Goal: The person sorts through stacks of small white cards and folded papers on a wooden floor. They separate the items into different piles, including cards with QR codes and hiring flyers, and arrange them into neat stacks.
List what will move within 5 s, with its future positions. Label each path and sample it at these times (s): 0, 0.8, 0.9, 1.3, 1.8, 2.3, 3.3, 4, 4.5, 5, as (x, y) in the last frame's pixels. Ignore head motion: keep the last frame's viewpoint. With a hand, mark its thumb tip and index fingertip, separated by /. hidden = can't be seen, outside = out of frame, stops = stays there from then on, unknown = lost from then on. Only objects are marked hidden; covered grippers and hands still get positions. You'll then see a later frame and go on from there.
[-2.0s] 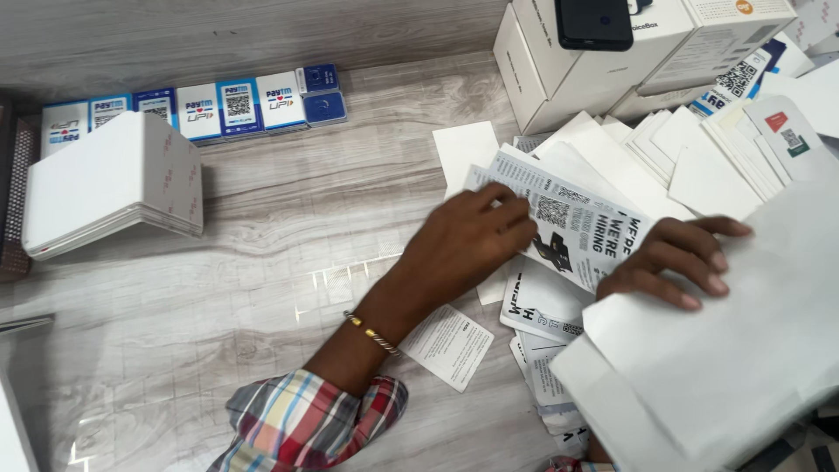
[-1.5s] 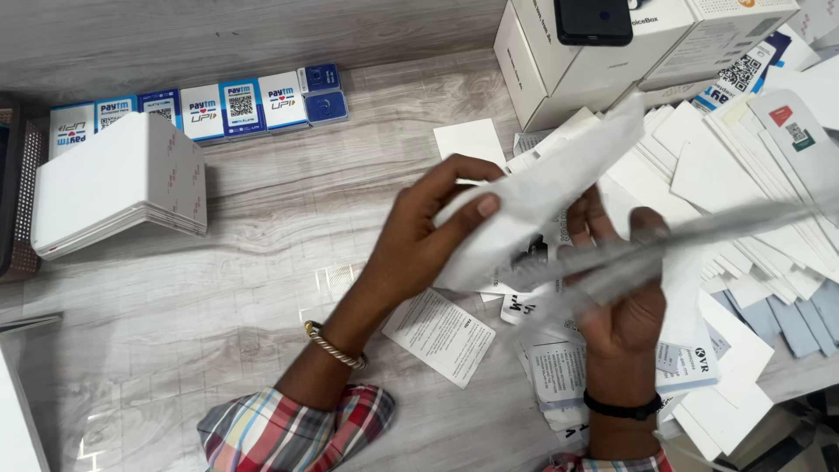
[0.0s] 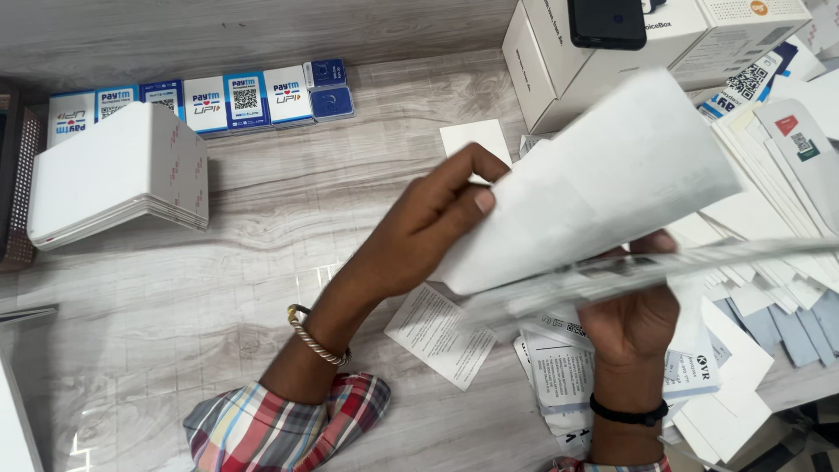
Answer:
stack of hiring flyers: (642, 273) (717, 334) (719, 356) (603, 246) (711, 302) (658, 277) (720, 357) (696, 273) (717, 332) (617, 226)
hiring flyer: hidden (547, 234) (558, 181) (596, 213) hidden hidden hidden hidden hidden hidden
hiring flyer: hidden hidden (550, 254) (547, 243) (544, 232) (561, 219) hidden hidden hidden hidden
hiring flyer: hidden hidden hidden hidden hidden hidden hidden (586, 211) (571, 220) (580, 174)
left hand: (492, 192)/(509, 197) (514, 249)/(514, 242) (502, 208)/(504, 200) (543, 230)/(560, 223) (499, 280)/(510, 254) (524, 213)/(524, 215) (511, 214)/(507, 204) (542, 194)/(561, 162) (515, 249)/(509, 232) (524, 217)/(540, 204)
right hand: (663, 277)/(657, 249) (749, 269)/(737, 252) (751, 280)/(746, 275) (609, 241)/(591, 210) (731, 253)/(728, 257) (672, 260)/(659, 247) (752, 260)/(763, 284) (714, 244)/(687, 204) (755, 284)/(746, 288) (624, 240)/(616, 220)

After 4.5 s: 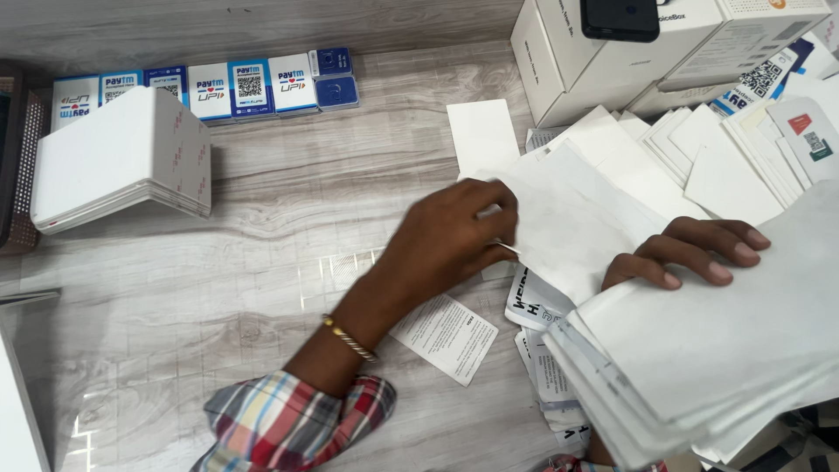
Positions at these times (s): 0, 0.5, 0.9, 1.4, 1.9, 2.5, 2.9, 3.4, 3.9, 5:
stack of hiring flyers: (714, 334) (616, 229) (690, 280) (703, 318) (637, 292) (718, 340) (714, 350) (653, 265) (679, 267) (707, 306)
hiring flyer: (570, 223) (579, 177) hidden hidden hidden hidden hidden hidden hidden hidden
hiring flyer: hidden hidden (545, 248) (548, 214) (576, 275) hidden hidden hidden hidden hidden
hiring flyer: hidden hidden hidden hidden hidden (570, 222) (575, 232) (521, 259) hidden hidden
hiring flyer: hidden hidden hidden hidden hidden hidden hidden hidden (554, 233) (569, 245)
left hand: (514, 252)/(509, 234) (524, 219)/(539, 206) (498, 308)/(529, 262) (515, 206)/(508, 212) (531, 218)/(571, 221) (529, 263)/(536, 255) (529, 225)/(510, 238) (492, 228)/(503, 224) (449, 221)/(431, 166) (546, 337)/(575, 279)
right hand: (752, 287)/(743, 291) (623, 243)/(615, 223) (738, 262)/(707, 239) (702, 249)/(644, 207) (657, 263)/(601, 203) (710, 262)/(722, 255) (751, 294)/(741, 307) (644, 270)/(636, 247) (678, 254)/(638, 203) (745, 276)/(733, 268)

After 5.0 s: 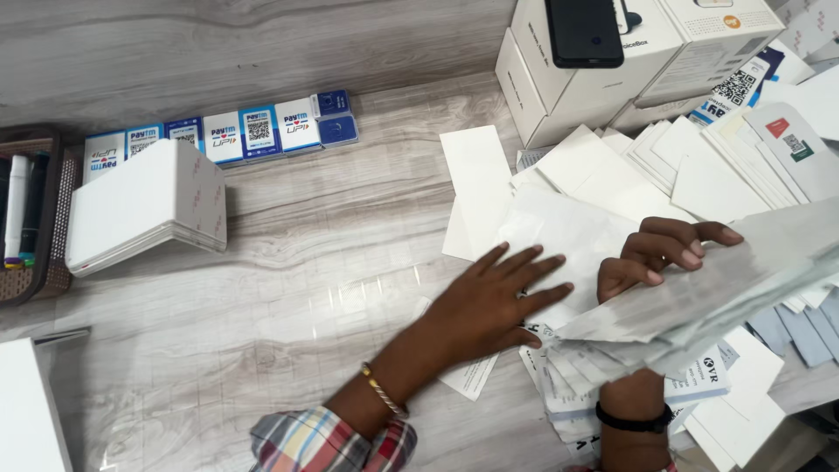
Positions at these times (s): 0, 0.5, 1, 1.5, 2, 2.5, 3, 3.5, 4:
stack of hiring flyers: (701, 302) (701, 337) (537, 255) (677, 298) (643, 301) (665, 303) (678, 350) (597, 279) (699, 345)
hiring flyer: (564, 249) (556, 270) (483, 223) hidden hidden hidden hidden hidden hidden
hiring flyer: hidden hidden hidden (570, 275) (560, 280) (559, 276) (556, 194) (569, 257) hidden
hiring flyer: hidden hidden hidden hidden hidden hidden (541, 298) (555, 281) (565, 268)
left hand: (546, 340)/(570, 281) (505, 303)/(499, 272) (460, 229)/(482, 208) (544, 334)/(559, 287) (528, 322)/(542, 296) (542, 351)/(543, 321) (499, 254)/(480, 244) (492, 248)/(509, 251) (563, 359)/(591, 312)
right hand: (735, 269)/(723, 262) (749, 275)/(738, 278) (578, 256)/(566, 230) (699, 267)/(693, 274) (688, 288)/(689, 285) (696, 260)/(691, 281) (696, 253)/(707, 269) (596, 266)/(566, 238) (690, 256)/(713, 271)

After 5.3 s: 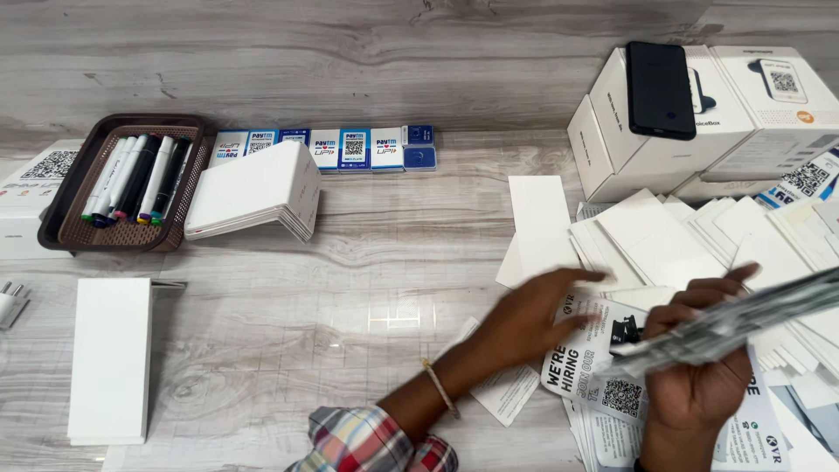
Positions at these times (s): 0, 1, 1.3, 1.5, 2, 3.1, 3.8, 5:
stack of hiring flyers: (728, 321) (714, 414) (713, 420) (720, 431) (641, 296) (731, 375) (729, 390) (703, 284)
hiring flyer: (603, 354) (611, 338) (611, 342) (628, 354) (511, 205) hidden hidden hidden
hiring flyer: hidden hidden hidden hidden (583, 350) (591, 348) (567, 392) hidden
left hand: (603, 318)/(614, 278) (586, 418)/(619, 371) (592, 377)/(610, 366) (576, 339)/(601, 326) (447, 247)/(466, 223) (582, 390)/(600, 371) (567, 345)/(588, 315) (577, 332)/(589, 277)
right hand: (750, 321)/(744, 293) (758, 327)/(781, 346) (775, 320)/(789, 339) (778, 336)/(794, 352) (648, 309)/(637, 266) (775, 328)/(764, 335) (779, 335)/(778, 333) (721, 312)/(713, 279)

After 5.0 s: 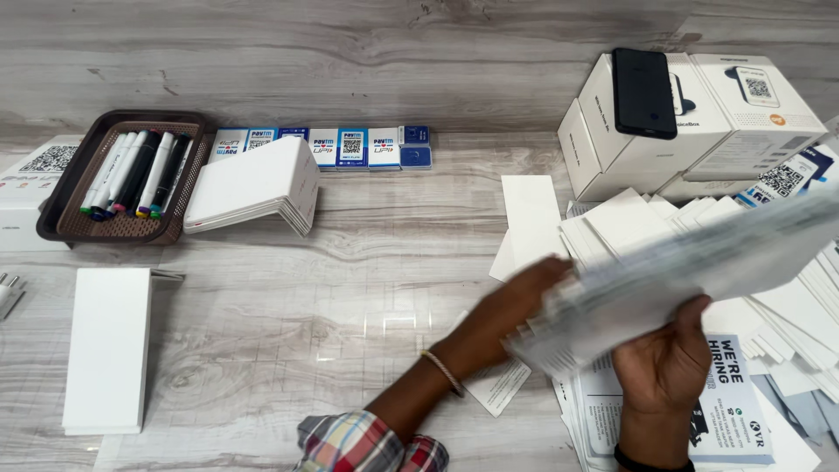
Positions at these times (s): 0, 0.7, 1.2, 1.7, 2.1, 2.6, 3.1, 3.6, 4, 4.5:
stack of hiring flyers: (682, 275) (713, 366) (708, 372) (615, 274) (571, 284) (530, 261) (519, 251) (540, 333) (515, 294) (537, 275)
hiring flyer: hidden hidden (570, 359) (550, 326) (521, 261) hidden hidden hidden hidden hidden
left hand: (567, 321)/(578, 271) (595, 356)/(622, 320) (586, 316)/(571, 308) (547, 303)/(562, 265) (520, 278)/(530, 237) (494, 262)/(453, 214) (484, 268)/(454, 234) (498, 300)/(476, 254) (497, 291)/(476, 249) (489, 283)/(469, 249)
right hand: (699, 301)/(691, 270) (763, 322)/(746, 332) (755, 317)/(744, 333) (640, 286)/(627, 257) (600, 288)/(600, 260) (534, 291)/(592, 244) (535, 280)/(550, 261) (543, 297)/(551, 279) (532, 295)/(539, 277) (530, 292)/(550, 274)

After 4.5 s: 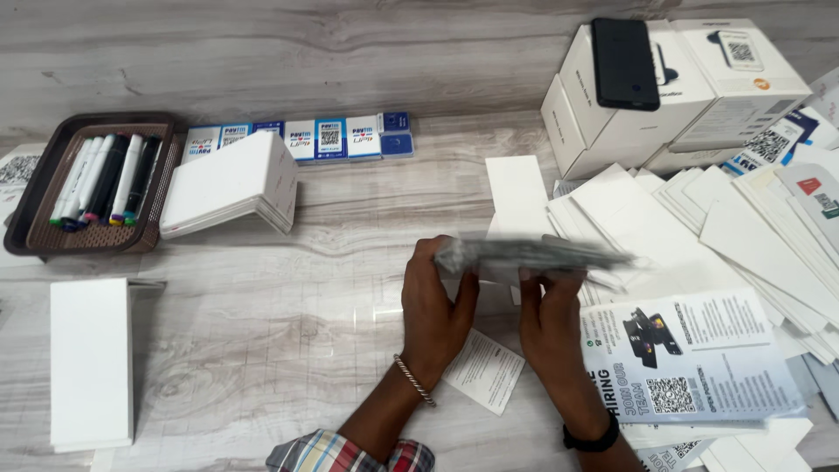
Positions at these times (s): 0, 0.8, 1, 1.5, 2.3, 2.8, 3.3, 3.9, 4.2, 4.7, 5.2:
stack of hiring flyers: (524, 260) (535, 230) (623, 229) (694, 268) (498, 247) (510, 246) (560, 302) (721, 312) (621, 294) (641, 281) (609, 288)
hiring flyer: (675, 357) (675, 357) (675, 357) (675, 357) (675, 357) (675, 357) (675, 357) (635, 280) (620, 251) (609, 271) (604, 263)
left hand: (475, 272)/(453, 239) (480, 264)/(472, 228) (522, 271)/(532, 240) (597, 319)/(620, 282) (467, 250)/(447, 210) (488, 257)/(460, 226) (457, 212)/(498, 204) (608, 298)/(597, 282) (540, 269)/(530, 263) (535, 332)/(533, 271) (513, 299)/(511, 230)
right hand: (519, 277)/(539, 258) (541, 264)/(559, 231) (582, 264)/(596, 236) (670, 279)/(645, 265) (531, 266)/(545, 222) (538, 274)/(566, 239) (586, 317)/(615, 290) (728, 330)/(786, 307) (648, 300)/(666, 274) (657, 304)/(687, 274) (629, 303)/(635, 269)

